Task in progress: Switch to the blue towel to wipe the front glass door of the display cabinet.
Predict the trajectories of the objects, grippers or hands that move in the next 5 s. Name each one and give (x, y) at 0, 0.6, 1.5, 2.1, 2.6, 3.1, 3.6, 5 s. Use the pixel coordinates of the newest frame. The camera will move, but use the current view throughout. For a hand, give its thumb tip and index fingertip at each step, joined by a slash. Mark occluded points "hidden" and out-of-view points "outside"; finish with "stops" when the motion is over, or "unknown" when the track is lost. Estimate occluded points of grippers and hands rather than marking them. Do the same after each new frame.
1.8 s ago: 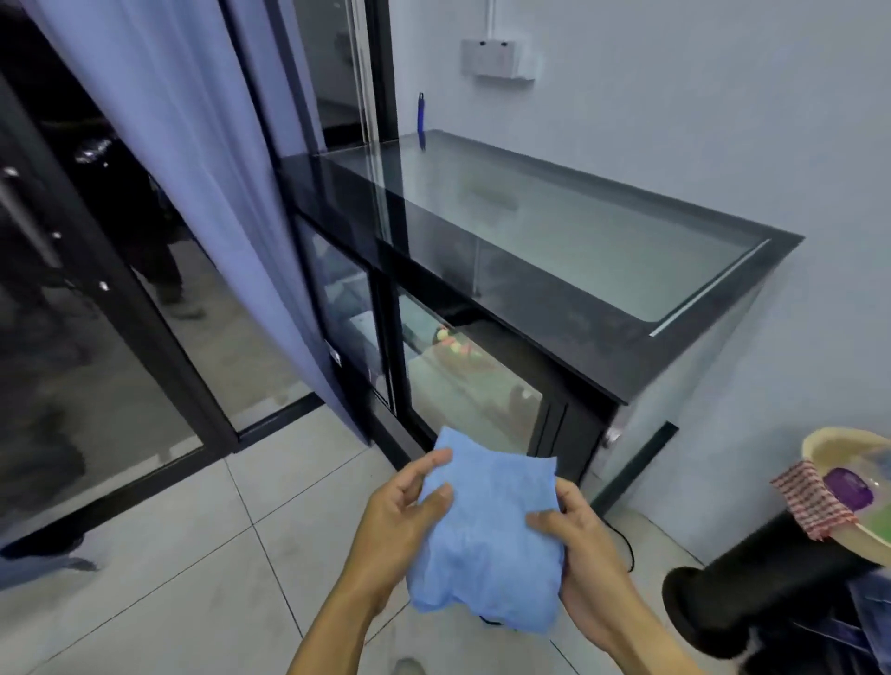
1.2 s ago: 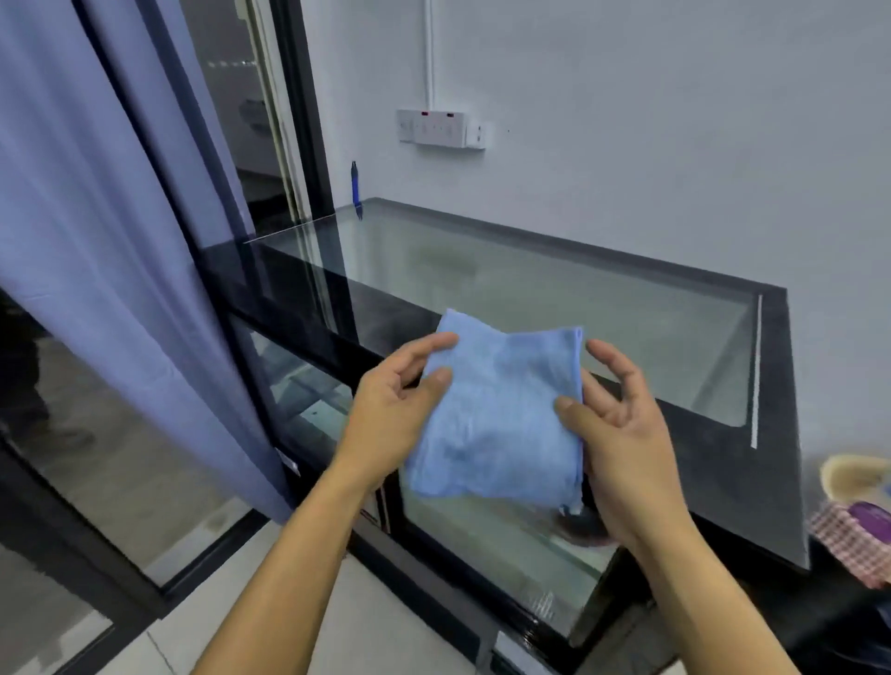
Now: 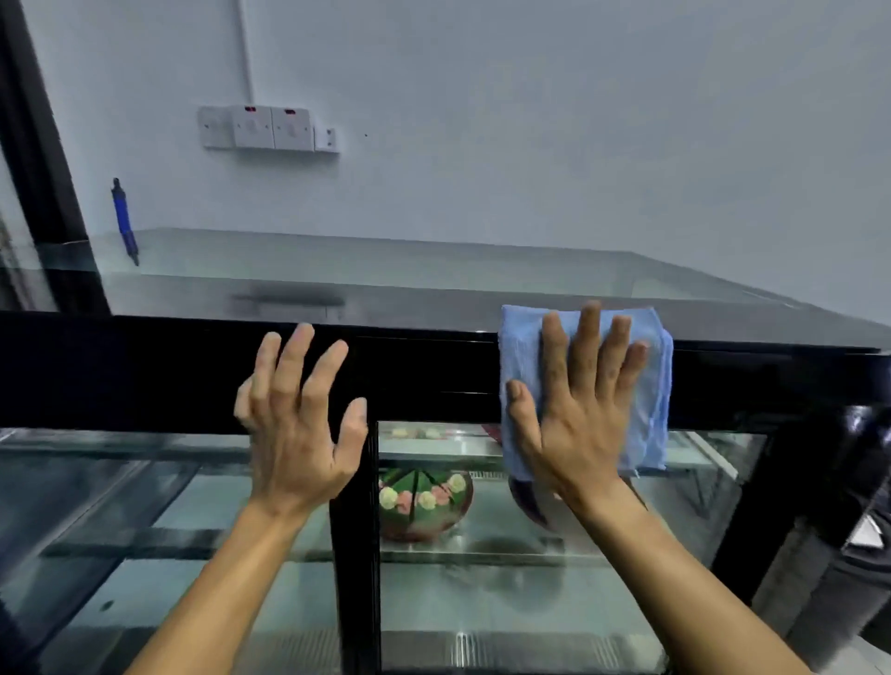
light blue towel: (585, 390) (642, 465) (450, 492) (521, 511) (496, 529) (477, 588) (478, 555) (433, 607)
left hand: (355, 395)/(333, 341) (375, 427)/(359, 368) (372, 434)/(384, 388) (411, 453)/(445, 413) (415, 463)/(443, 415) (426, 477)/(462, 439) (426, 476)/(463, 438) (452, 495)/(476, 437)
right hand: (516, 371)/(557, 308) (608, 431)/(678, 408) (406, 478)/(413, 432) (475, 489)/(492, 439) (447, 527)/(431, 492) (431, 572)/(432, 533) (427, 539)/(443, 492) (387, 593)/(393, 555)

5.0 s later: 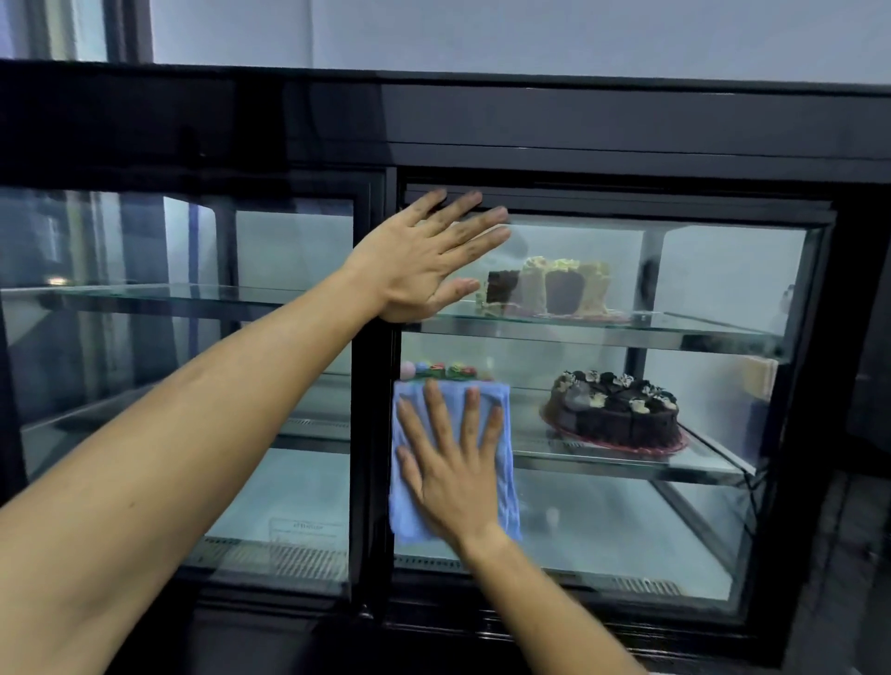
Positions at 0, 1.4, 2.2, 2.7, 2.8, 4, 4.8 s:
light blue towel: (454, 461) (474, 490) (547, 481) (463, 526) (485, 530) (463, 554) (510, 561)
left hand: (477, 277)/(502, 222) (489, 288)/(498, 220) (503, 297)/(493, 227) (508, 298)/(492, 228) (508, 297)/(491, 229) (505, 303)/(487, 239) (499, 299)/(485, 237)
right hand: (405, 444)/(413, 396) (421, 486)/(412, 440) (497, 466)/(501, 418) (415, 522)/(417, 470) (441, 533)/(427, 487) (421, 558)/(412, 511) (491, 530)/(543, 506)

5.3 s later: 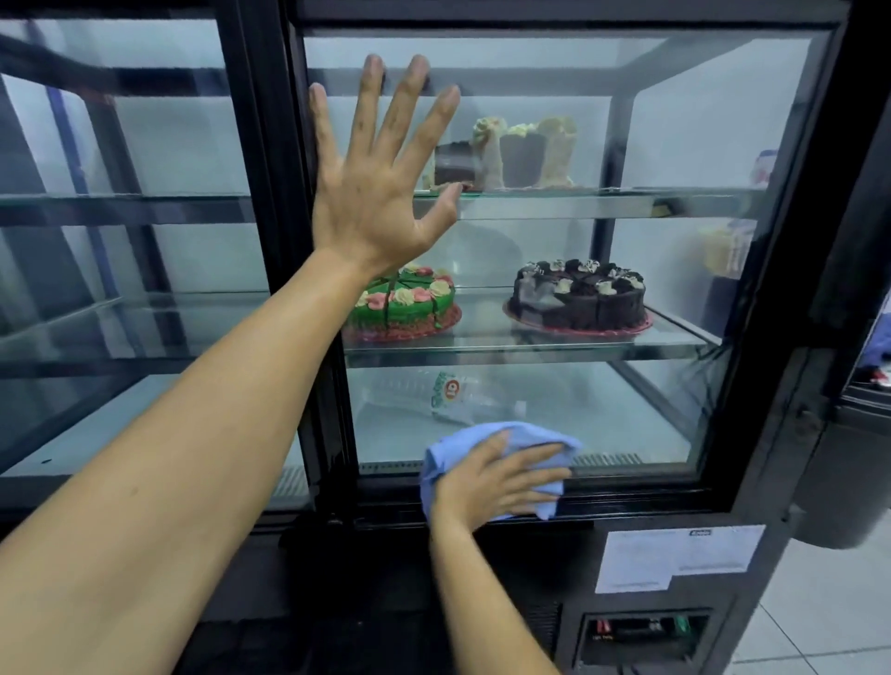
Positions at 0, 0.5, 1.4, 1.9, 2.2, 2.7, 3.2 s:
light blue towel: (497, 470) (653, 462) (472, 456) (471, 475) (437, 474) (449, 470) (454, 471)
left hand: (452, 175)/(438, 84) (446, 170)/(436, 85) (441, 168)/(443, 93) (443, 172)/(440, 96) (435, 168)/(436, 93) stops
right hand: (516, 429)/(558, 446) (685, 404)/(680, 409) (435, 472)/(399, 443) (434, 520)/(398, 487) (404, 510)/(367, 488) (415, 513)/(378, 491) (421, 515)/(381, 505)

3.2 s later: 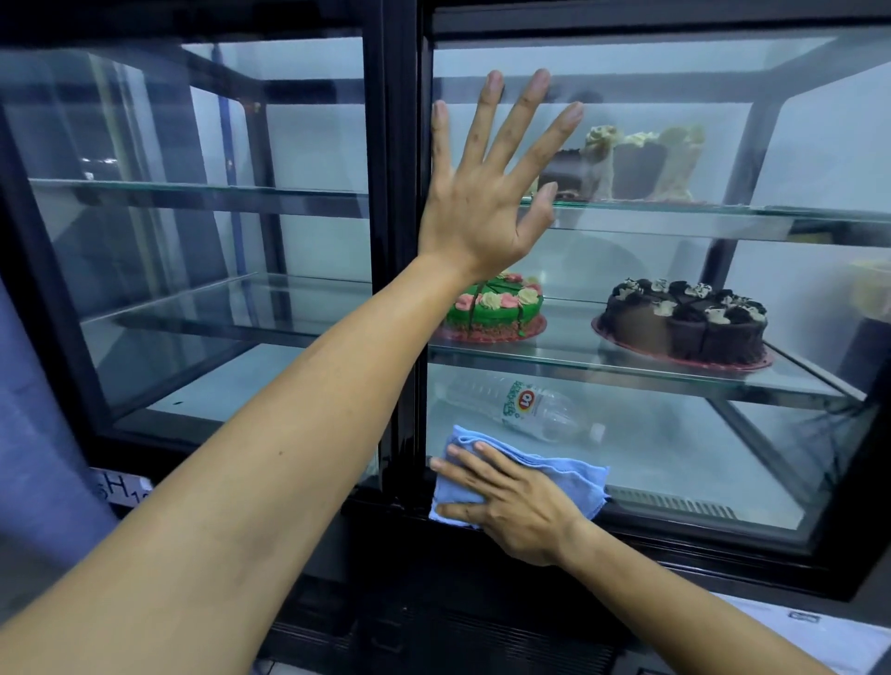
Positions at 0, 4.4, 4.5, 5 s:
light blue towel: (518, 482) (820, 358) (842, 366) (818, 401)
left hand: (541, 179)/(552, 106) (575, 328)/(620, 272) (575, 329)/(619, 274) (576, 329)/(612, 259)
right hand: (480, 518)/(442, 499) (819, 302)/outside (801, 326)/(874, 286) (854, 337)/outside

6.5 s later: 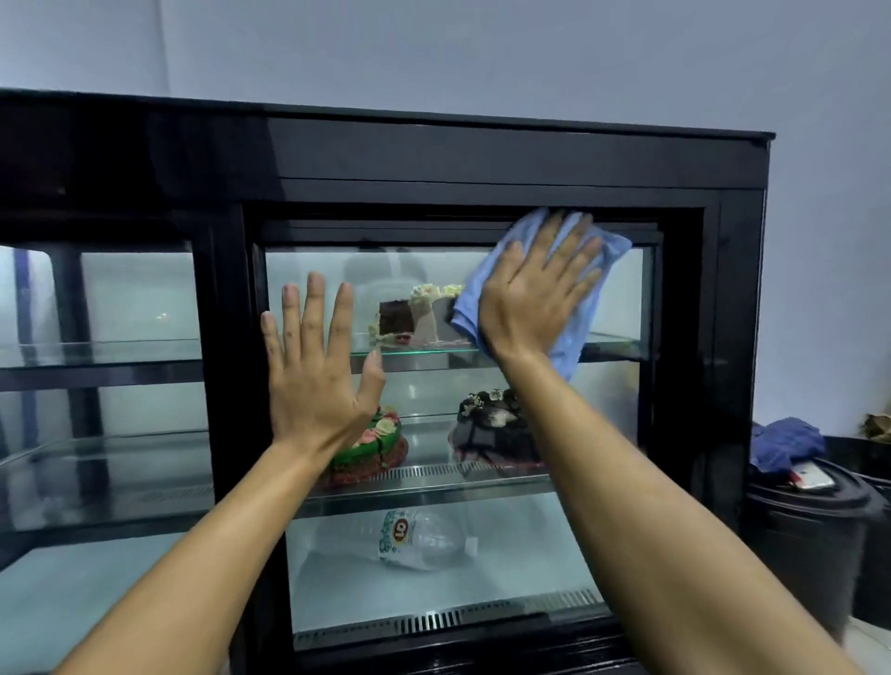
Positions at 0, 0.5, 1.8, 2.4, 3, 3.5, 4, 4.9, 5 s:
light blue towel: (542, 291) (598, 301) (632, 195) (619, 199) (662, 205) (718, 297) (726, 256) stops
left hand: (372, 349)/(337, 285) (363, 293)/(338, 227) (348, 186)/(314, 131) (483, 188)/(471, 123) (565, 198)/(575, 131) (611, 219)/(629, 143) (623, 228)/(640, 147) (617, 297)/(638, 244) (618, 304)/(645, 256)
right hand: (526, 246)/(572, 220) (576, 264)/(607, 227) (610, 146)/(654, 113) (579, 160)/(627, 107) (619, 169)/(658, 111) (713, 255)/(755, 230) (718, 217)/(756, 182) (722, 217)/(764, 187) (713, 219)/(755, 186)

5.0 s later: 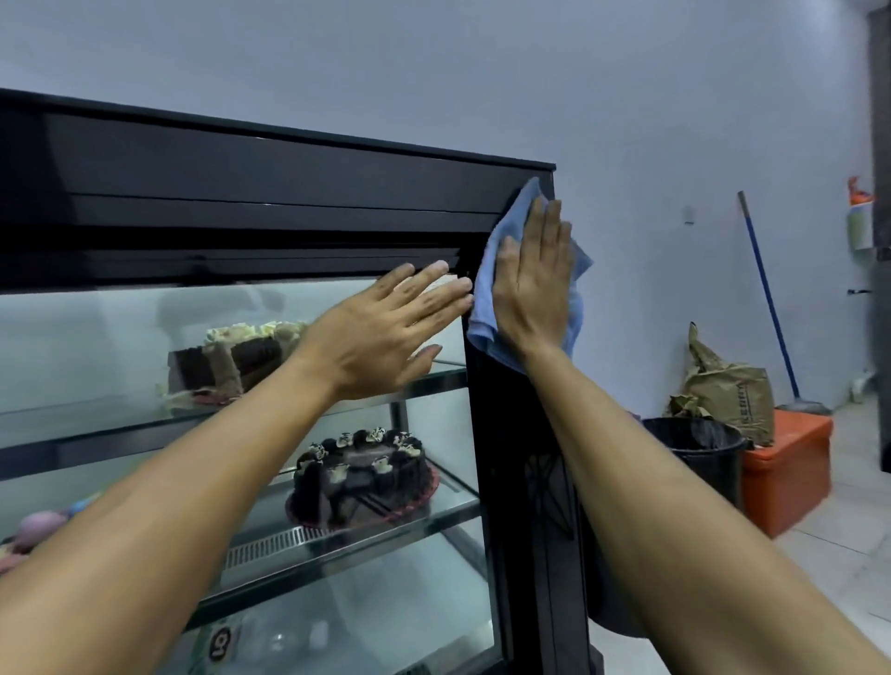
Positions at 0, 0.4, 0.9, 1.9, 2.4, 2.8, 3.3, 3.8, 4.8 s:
light blue towel: (528, 278) (535, 400) (546, 517) (547, 585) (543, 558) (529, 509) (543, 592) outside (538, 520)
left hand: (433, 335)/(454, 282) (440, 381)/(466, 314) (444, 380)/(466, 311) (453, 385)/(468, 324) (459, 428)/(477, 353) stops
right hand: (514, 244)/(546, 213) (518, 360)/(560, 330) (520, 484)/(561, 455) (561, 529)/(585, 512) (548, 514)/(577, 494) (546, 469)/(582, 465) (573, 559)/(599, 577) (574, 636)/(599, 655) (527, 490)/(563, 459)

